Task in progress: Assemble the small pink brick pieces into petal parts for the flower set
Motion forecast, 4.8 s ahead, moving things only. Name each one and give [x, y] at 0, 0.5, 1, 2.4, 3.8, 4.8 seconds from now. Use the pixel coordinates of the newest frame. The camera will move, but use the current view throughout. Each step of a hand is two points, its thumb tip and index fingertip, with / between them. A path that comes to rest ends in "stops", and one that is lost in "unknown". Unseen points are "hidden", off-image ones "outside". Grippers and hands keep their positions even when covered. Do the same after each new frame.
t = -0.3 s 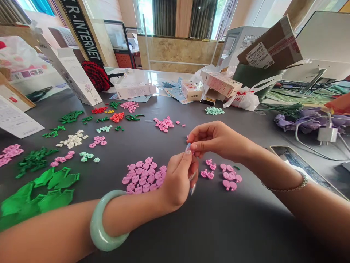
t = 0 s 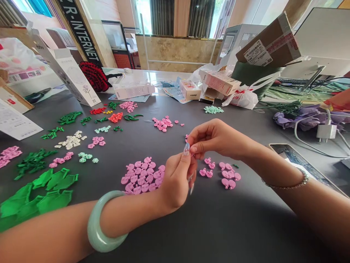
pink petal piece: hidden hidden hidden [181, 149] [198, 161] [198, 161]
left hand: [194, 145]/[189, 175] [197, 147]/[191, 178] [193, 142]/[190, 170] [180, 145]/[187, 167] [188, 144]/[197, 178] [189, 146]/[196, 180]
right hand: [189, 152]/[190, 150] [188, 155]/[191, 157] [189, 150]/[191, 154] [180, 146]/[179, 152] [202, 153]/[200, 160] [188, 124]/[182, 125]

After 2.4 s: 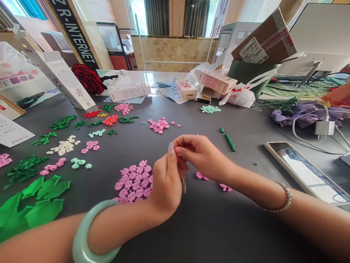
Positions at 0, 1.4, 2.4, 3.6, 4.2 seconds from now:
pink petal piece: [176, 152] [195, 163] stops
left hand: [174, 148]/[182, 171] [182, 148]/[192, 183] [183, 150]/[191, 185] [193, 158]/[192, 183] [186, 149]/[189, 171]
right hand: [174, 150]/[173, 155] [199, 155]/[196, 162] [184, 125]/[178, 126] [193, 170]/[196, 172] [194, 158]/[199, 155]

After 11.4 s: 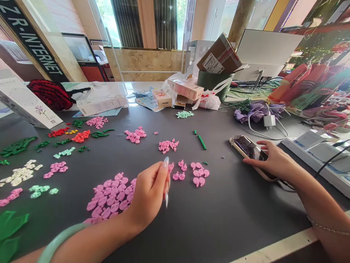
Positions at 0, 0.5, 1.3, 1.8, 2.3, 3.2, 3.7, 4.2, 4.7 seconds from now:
tiny pink brick: [156, 133] [156, 133] [152, 133] [148, 133] hidden hidden hidden hidden hidden
pink petal piece: hidden hidden hidden hidden hidden hidden hidden [165, 171] [161, 164]
left hand: [167, 163]/[165, 186] [167, 164]/[165, 186] [163, 162]/[164, 182] [180, 190]/[177, 201] [168, 196]/[169, 204] [161, 186]/[162, 188] [174, 180]/[171, 191] [166, 162]/[171, 185] [159, 156]/[164, 174]
right hand: [243, 157]/[254, 143] [242, 159]/[251, 145] [157, 135]/[155, 133] [154, 133]/[151, 135] [146, 137]/[145, 137] [155, 142]/[151, 143] [156, 142]/[155, 142] [173, 173]/[183, 175] [160, 161]/[170, 158]

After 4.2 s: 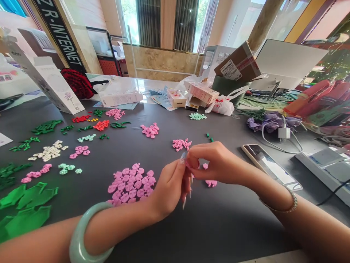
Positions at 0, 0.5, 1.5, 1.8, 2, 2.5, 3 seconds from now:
pink petal piece: [186, 165] [182, 158] [180, 155] [181, 157] [183, 157] [183, 158] [187, 159]
left hand: [190, 157]/[190, 179] [181, 151]/[184, 168] [179, 150]/[182, 165] [180, 151]/[183, 166] [180, 152]/[183, 168] [182, 162]/[184, 175] [183, 155]/[185, 172]
right hand: [194, 168]/[205, 171] [185, 155]/[192, 154] [185, 153]/[187, 152] [184, 156]/[184, 155] [184, 158]/[183, 158] [186, 162]/[183, 162] [187, 160]/[187, 159]

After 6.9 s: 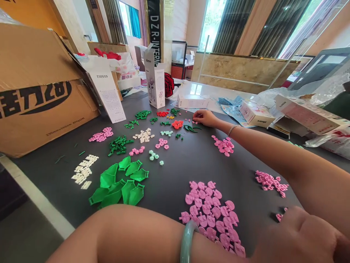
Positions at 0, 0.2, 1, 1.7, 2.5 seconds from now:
bunch of tiny pink bricks: [195, 120] [203, 122] [237, 135] [257, 144] [255, 144]
right hand: [193, 120]/[193, 120] [200, 121]/[200, 121] [232, 134]/[232, 134] [257, 130]/[254, 137] [251, 132]/[251, 133]

